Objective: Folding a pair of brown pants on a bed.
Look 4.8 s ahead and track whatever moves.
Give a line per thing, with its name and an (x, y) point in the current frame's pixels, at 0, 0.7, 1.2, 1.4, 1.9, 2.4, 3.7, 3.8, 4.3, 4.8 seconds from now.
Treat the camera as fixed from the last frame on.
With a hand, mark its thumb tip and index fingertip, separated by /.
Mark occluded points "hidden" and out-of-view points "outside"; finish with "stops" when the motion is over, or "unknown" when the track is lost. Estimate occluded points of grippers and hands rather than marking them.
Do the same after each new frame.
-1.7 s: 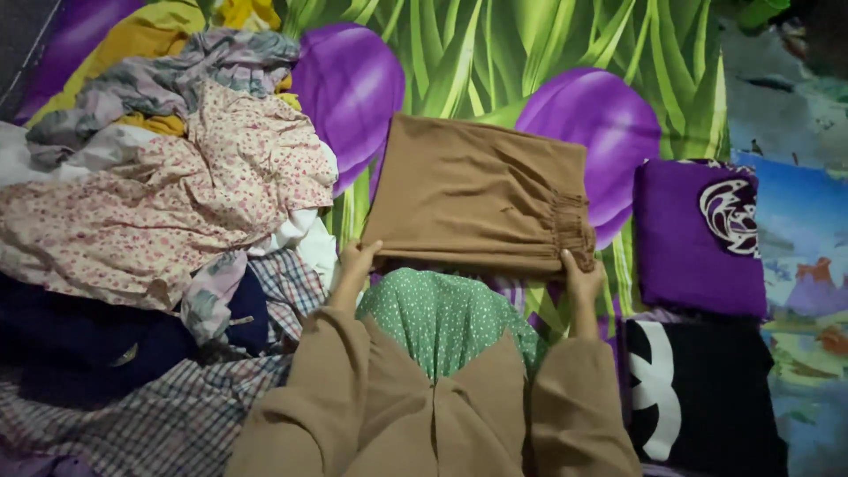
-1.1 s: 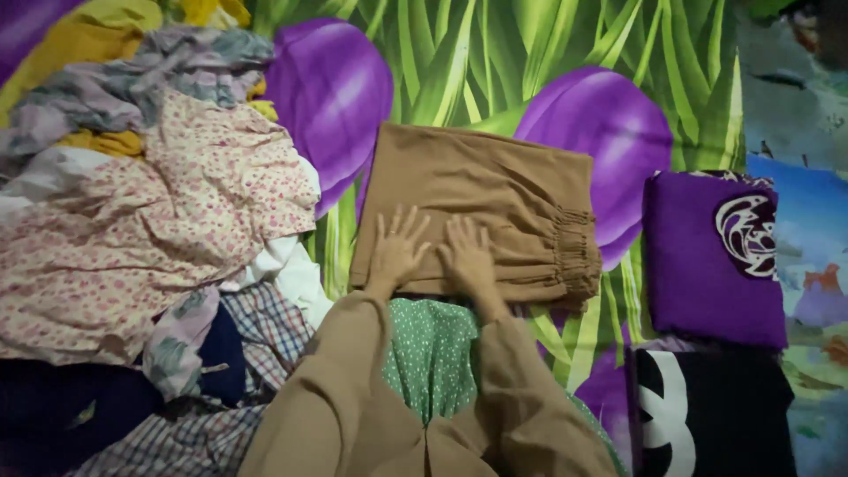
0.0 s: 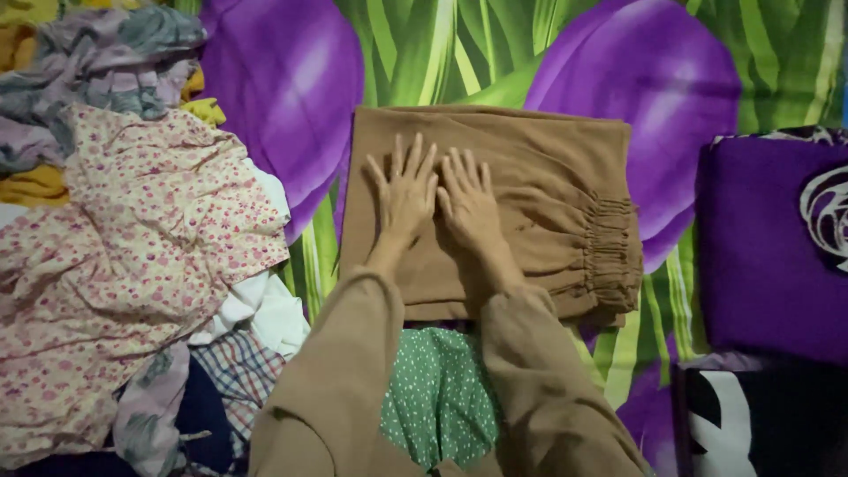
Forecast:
brown pants: (490, 215) (477, 225) (478, 207) (479, 228) (484, 235) (490, 233) (483, 235) (481, 234) (473, 227) (483, 233)
left hand: (431, 176)/(425, 144) (368, 137)/(357, 110) (342, 115)/(348, 104) (344, 176)/(346, 163) (360, 225)/(362, 213) (424, 201)/(415, 166) (355, 209)/(339, 190) (351, 209)/(330, 195) (424, 230)/(415, 197) (431, 238)/(421, 204)
right hand: (450, 188)/(459, 154) (578, 147)/(581, 128) (624, 127)/(614, 126) (611, 171)/(603, 169) (599, 221)/(593, 213) (445, 202)/(463, 168) (610, 207)/(638, 199) (603, 209)/(629, 206) (580, 216)/(605, 218) (500, 222)/(515, 215)

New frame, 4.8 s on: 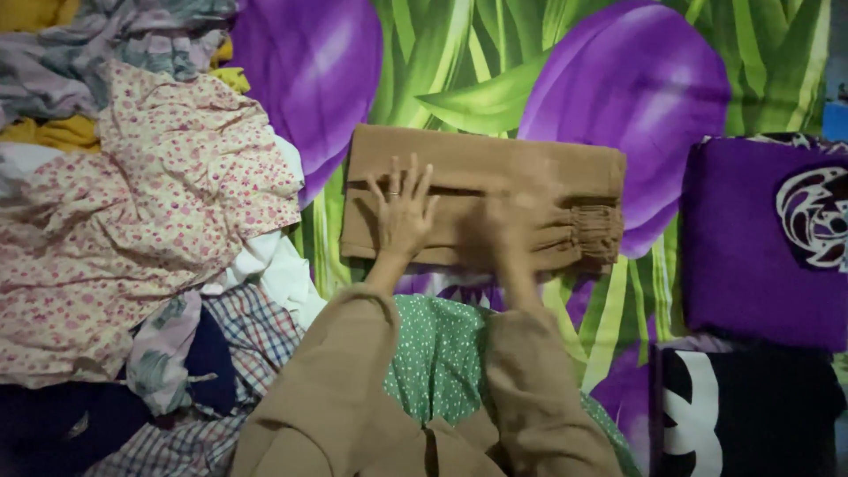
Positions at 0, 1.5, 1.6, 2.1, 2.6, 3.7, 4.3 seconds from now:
brown pants: (482, 199) (451, 196) (451, 194) (396, 178) (411, 181) (438, 195) (435, 193)
left hand: (432, 200)/(425, 166) (528, 195)/(517, 162) (525, 190)/(518, 160) (402, 172)/(419, 170) (460, 185)/(455, 166) (470, 186)/(471, 160) (486, 167)/(495, 139)
right hand: (499, 187)/(514, 185) (555, 199)/(573, 191) (550, 193)/(571, 185) (419, 186)/(436, 164) (494, 199)/(504, 185) (462, 214)/(469, 181) (464, 261)/(456, 238)

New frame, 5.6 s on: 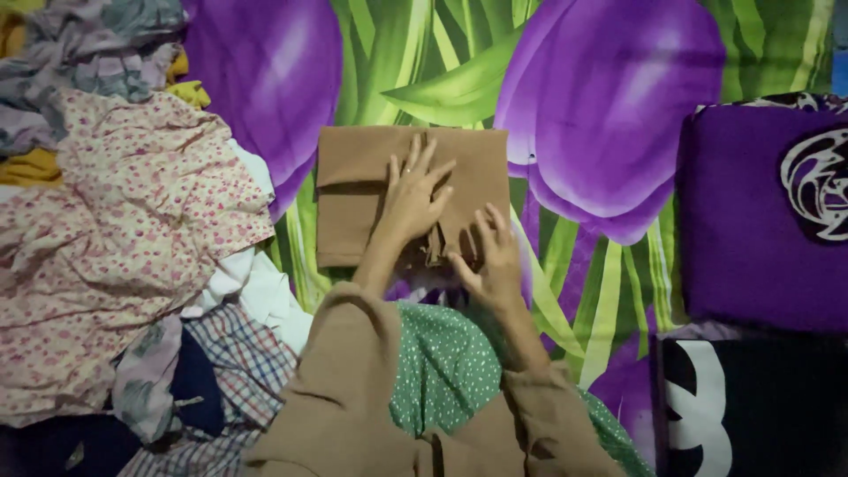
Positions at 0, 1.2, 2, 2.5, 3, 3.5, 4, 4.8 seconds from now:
brown pants: (412, 197) (400, 190) (382, 188) (372, 176) (352, 192) (387, 203) (415, 204) (423, 222)
left hand: (449, 188)/(454, 158) (461, 237)/(443, 200) (404, 194)/(400, 163) (340, 219)/(343, 210) (341, 240)/(314, 244) (320, 187)/(310, 178) (364, 162)/(340, 144) (384, 259)/(367, 192)
right hand: (453, 254)/(467, 224) (476, 165)/(479, 150) (405, 206)/(424, 178) (336, 216)/(344, 193) (328, 139)/(330, 100) (425, 168)/(442, 164) (476, 170)/(500, 151) (480, 238)/(481, 194)

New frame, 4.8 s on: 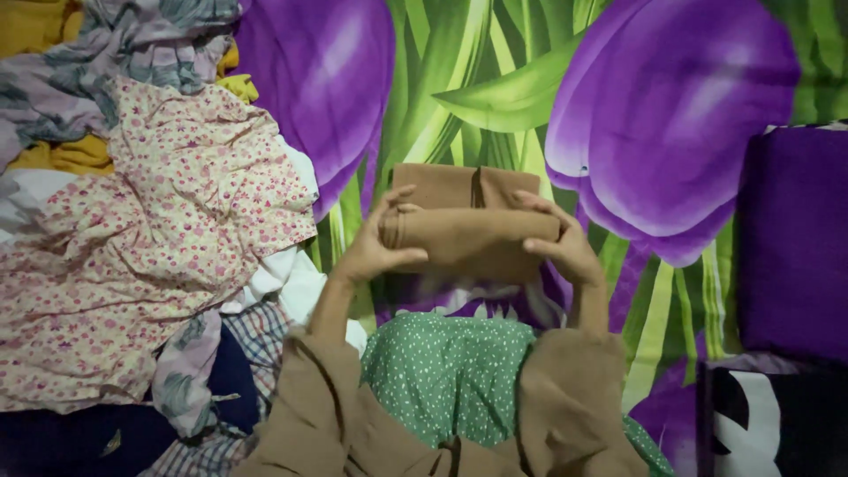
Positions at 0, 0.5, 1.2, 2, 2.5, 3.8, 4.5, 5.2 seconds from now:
brown pants: (466, 225) (467, 219) (460, 206) (461, 212) (453, 215) (421, 198) (459, 205) (463, 205)
left hand: (425, 259)/(412, 191) (420, 238)/(417, 212) (404, 186)/(379, 167) (432, 190)/(426, 159) (414, 199)/(404, 168) (431, 207)/(419, 183) (393, 200)/(392, 191) (447, 195)/(444, 162)
right hand: (523, 246)/(527, 201) (526, 229)/(525, 204) (522, 178)/(544, 167) (500, 191)/(534, 169) (502, 206)/(527, 184) (451, 203)/(425, 199) (524, 195)/(539, 179) (451, 195)/(459, 165)

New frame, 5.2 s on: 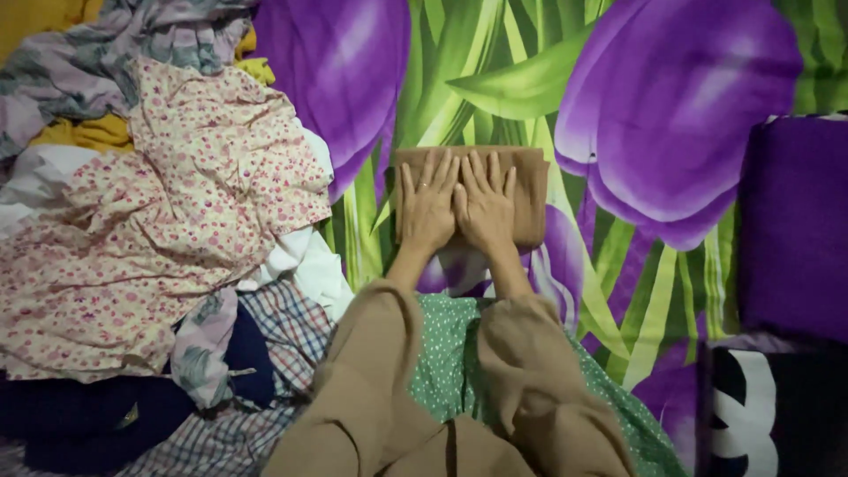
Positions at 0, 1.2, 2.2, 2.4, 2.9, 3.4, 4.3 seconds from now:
brown pants: (470, 199) (462, 204) (469, 207) (489, 211) (747, 371) (801, 433) (787, 405)
left hand: (455, 189)/(452, 156) (453, 191)/(451, 160) (422, 181)/(401, 178) (451, 174)/(424, 171) (742, 299)/(718, 254) (817, 366)/(808, 325) (821, 409)/outside
right hand: (458, 188)/(467, 159) (474, 192)/(489, 165) (523, 202)/(538, 199) (553, 213)/(572, 212) (814, 442)/(819, 431) outside (797, 429)/(840, 426)

